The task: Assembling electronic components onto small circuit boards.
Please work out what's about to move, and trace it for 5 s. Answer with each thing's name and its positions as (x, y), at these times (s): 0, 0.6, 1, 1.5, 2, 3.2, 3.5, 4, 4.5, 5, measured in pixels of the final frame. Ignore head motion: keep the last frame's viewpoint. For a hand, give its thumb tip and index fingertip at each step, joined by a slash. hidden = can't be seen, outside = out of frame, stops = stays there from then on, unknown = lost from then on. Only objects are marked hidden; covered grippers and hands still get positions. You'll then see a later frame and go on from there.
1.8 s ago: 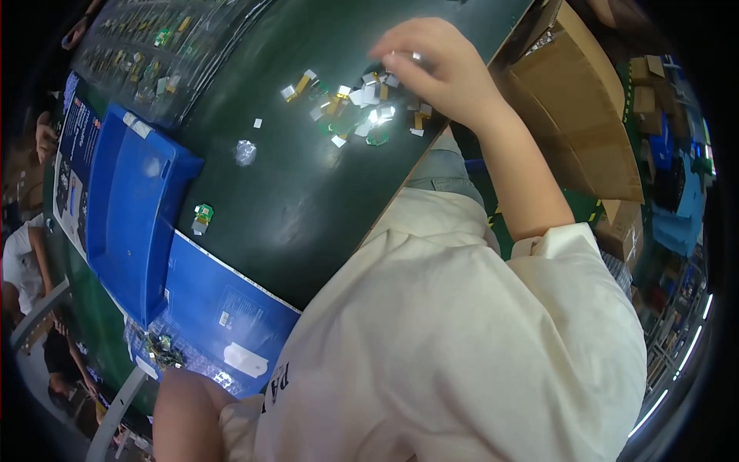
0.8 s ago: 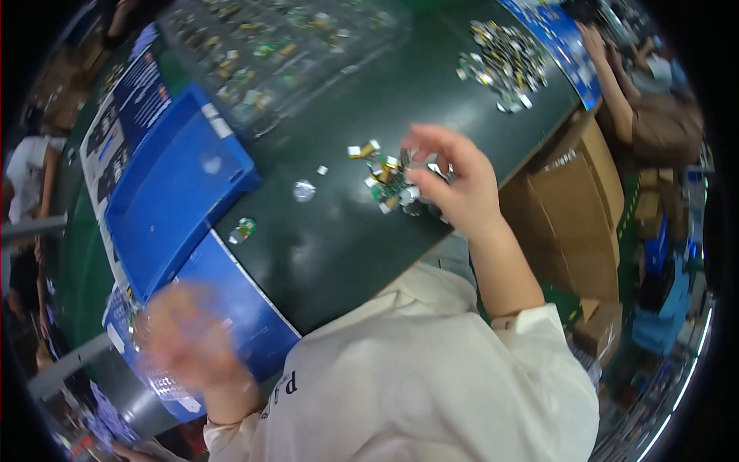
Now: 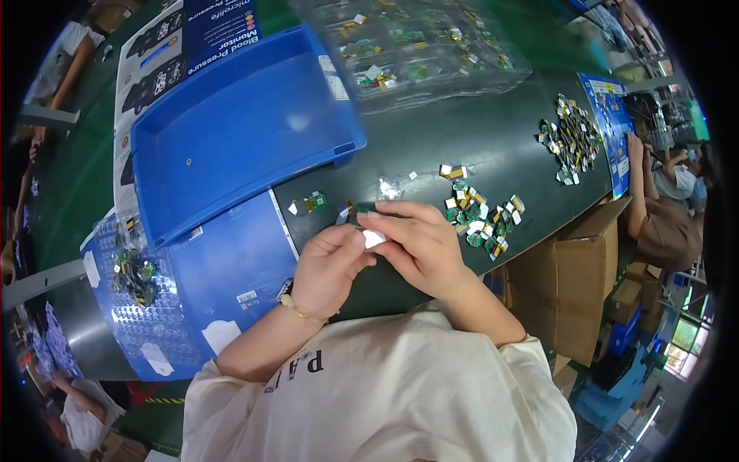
small green circuit board with ribbon cable and white tabs: (366, 224) (362, 228) (352, 220) (348, 215) (363, 219) (397, 246) (399, 253) (402, 247) (400, 251) (396, 251)
left hand: (350, 234)/(371, 229) (353, 238)/(366, 236) (348, 233)/(358, 236) (342, 229)/(352, 224) (366, 243)/(376, 229) (373, 254)/(390, 248) (382, 257)/(389, 250) (368, 240)/(387, 242) (386, 264)/(391, 242) (389, 271)/(391, 243)
right hand: (380, 247)/(369, 220) (377, 247)/(383, 202) (371, 241)/(372, 220) (363, 191)/(374, 179) (331, 125)/(302, 96) (412, 239)/(412, 230) (418, 252)/(419, 246) (422, 243)/(420, 237) (413, 249)/(415, 244) (410, 251)/(413, 247)

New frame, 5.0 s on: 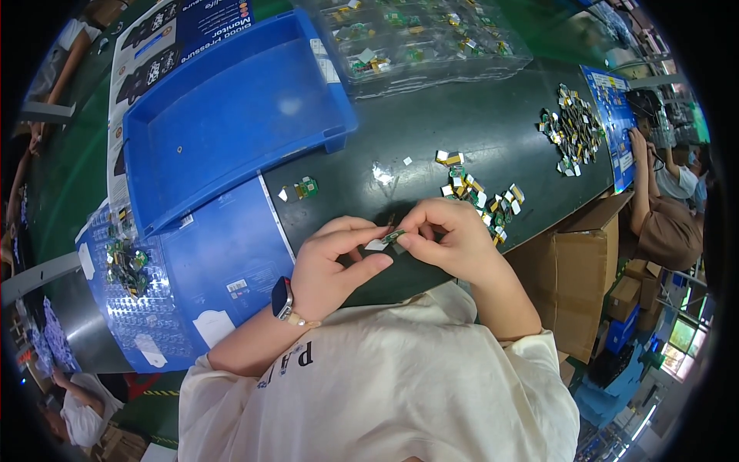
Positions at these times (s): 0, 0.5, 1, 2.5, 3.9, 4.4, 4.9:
small green circuit board with ribbon cable and white tabs: (389, 239) (397, 241) (399, 244) (397, 241) (387, 224) (367, 209) (369, 211)
left hand: (381, 260)/(384, 230) (377, 257)/(387, 242) (380, 259)/(384, 243) (368, 241)/(385, 236) (372, 246)/(378, 238) (346, 234)/(362, 218) (358, 236)/(366, 221)
right hand: (404, 239)/(407, 235) (408, 239)/(408, 234) (408, 250)/(409, 245) (390, 253)/(406, 243) (383, 241)/(393, 219) (382, 234)/(390, 224) (388, 224)/(396, 217)

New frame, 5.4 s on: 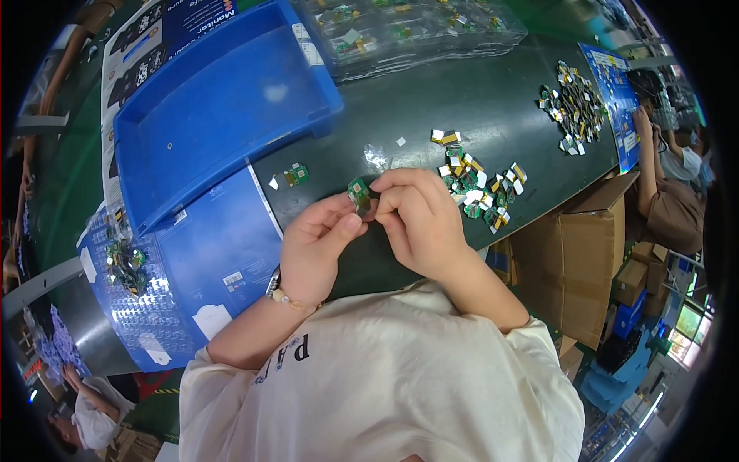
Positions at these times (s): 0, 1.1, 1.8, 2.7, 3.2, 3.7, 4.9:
small green circuit board with ribbon cable and white tabs: (360, 194) (303, 179) (310, 173) stops
small green circuit board with ribbon cable and white tabs: (449, 142) (449, 142) (460, 146) (353, 205) (334, 192) (330, 191) (378, 214)
left hand: (353, 218)/(357, 197) (305, 202)/(321, 188) (293, 198)/(309, 191) (347, 213)/(365, 199) (342, 212)/(351, 192) (352, 214)/(352, 182) (367, 227)/(364, 208)
right hand: (385, 210)/(389, 207) (457, 140)/(462, 122) (477, 164)/(487, 158) (376, 223)/(380, 214) (322, 137)/(294, 102) (348, 158)/(338, 140) (392, 213)/(393, 211)

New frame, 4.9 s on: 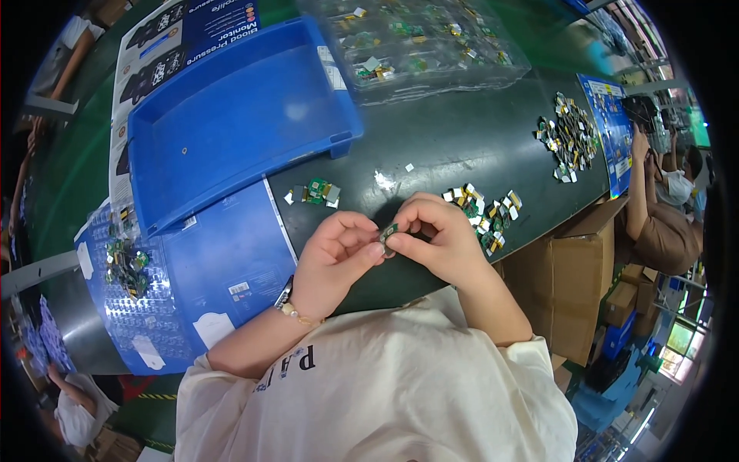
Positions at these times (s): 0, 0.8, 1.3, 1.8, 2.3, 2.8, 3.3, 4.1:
small green circuit board with ribbon cable and white tabs: (388, 234) (391, 244) (394, 243) (391, 240) (389, 238) (385, 237) (385, 236) (374, 218)
right hand: (399, 234)/(399, 232) (398, 256)/(409, 250) (394, 255)/(409, 249) unknown

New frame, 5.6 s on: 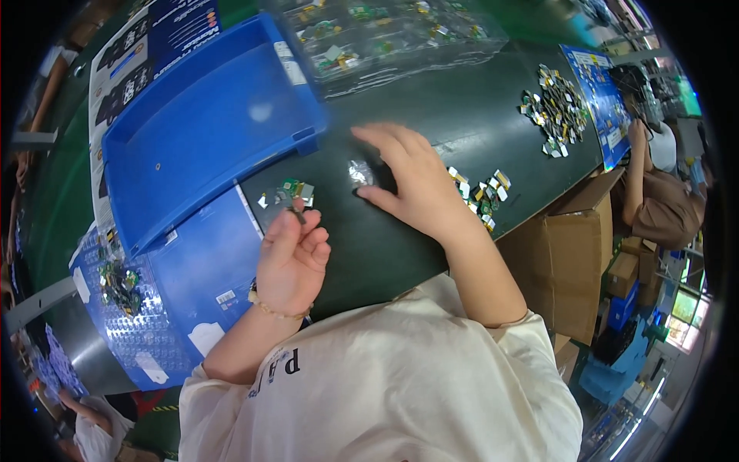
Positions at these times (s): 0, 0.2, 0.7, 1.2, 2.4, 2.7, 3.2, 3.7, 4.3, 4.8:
small green circuit board with ribbon cable and white tabs: (289, 204) (270, 199) (256, 184) stops
small green circuit board with ribbon cable and white tabs: hidden (435, 187) (445, 189) (392, 243) (354, 239) (352, 239) (322, 211) (321, 207) (364, 217) (351, 211)
left hand: (279, 218)/(296, 204) (264, 214)/(289, 205) (275, 210)/(318, 215) (339, 229)/(372, 237) (339, 236)/(348, 238) (347, 241)/(344, 240) (315, 223)/(322, 212) (314, 223)/(321, 200) (347, 242)/(347, 214) (329, 228)/(342, 214)
right hand: (373, 182)/(368, 138) (444, 181)/(437, 146) (449, 200)/(452, 181) (406, 233)/(415, 229) (358, 249)/(355, 219) (361, 248)/(344, 217) (343, 250)/(340, 240) (315, 146)/(309, 125) (366, 207)/(349, 198) (377, 225)/(366, 217)

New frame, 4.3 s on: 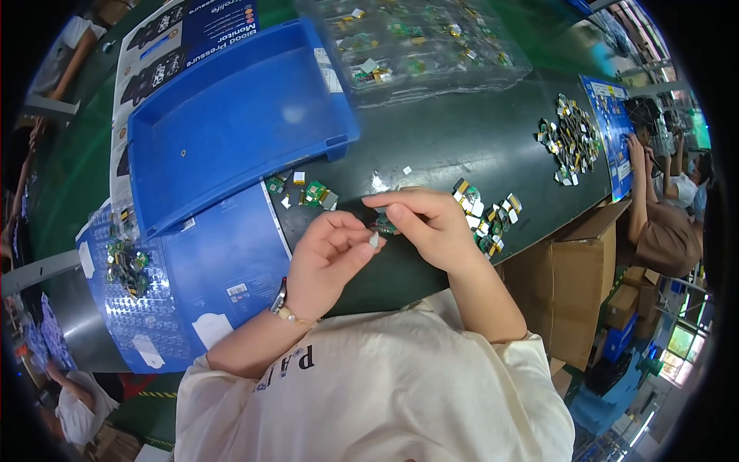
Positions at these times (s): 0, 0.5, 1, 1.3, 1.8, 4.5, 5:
small green circuit board with ribbon cable and white tabs: (385, 225) (373, 218) (382, 233) (389, 247) (384, 234) (368, 227) (360, 221)
left hand: (365, 247)/(366, 221) (349, 232)/(362, 220) (357, 240)/(368, 228) (362, 246)/(371, 236) (354, 238)/(371, 233) (358, 253)/(362, 235) (354, 241)/(355, 212)
right hand: (386, 215)/(371, 206) (395, 234)/(385, 225) (390, 240)/(389, 233) (392, 256)/(399, 250) (383, 246)/(390, 241) (386, 238)/(394, 232) (387, 238)/(395, 238)

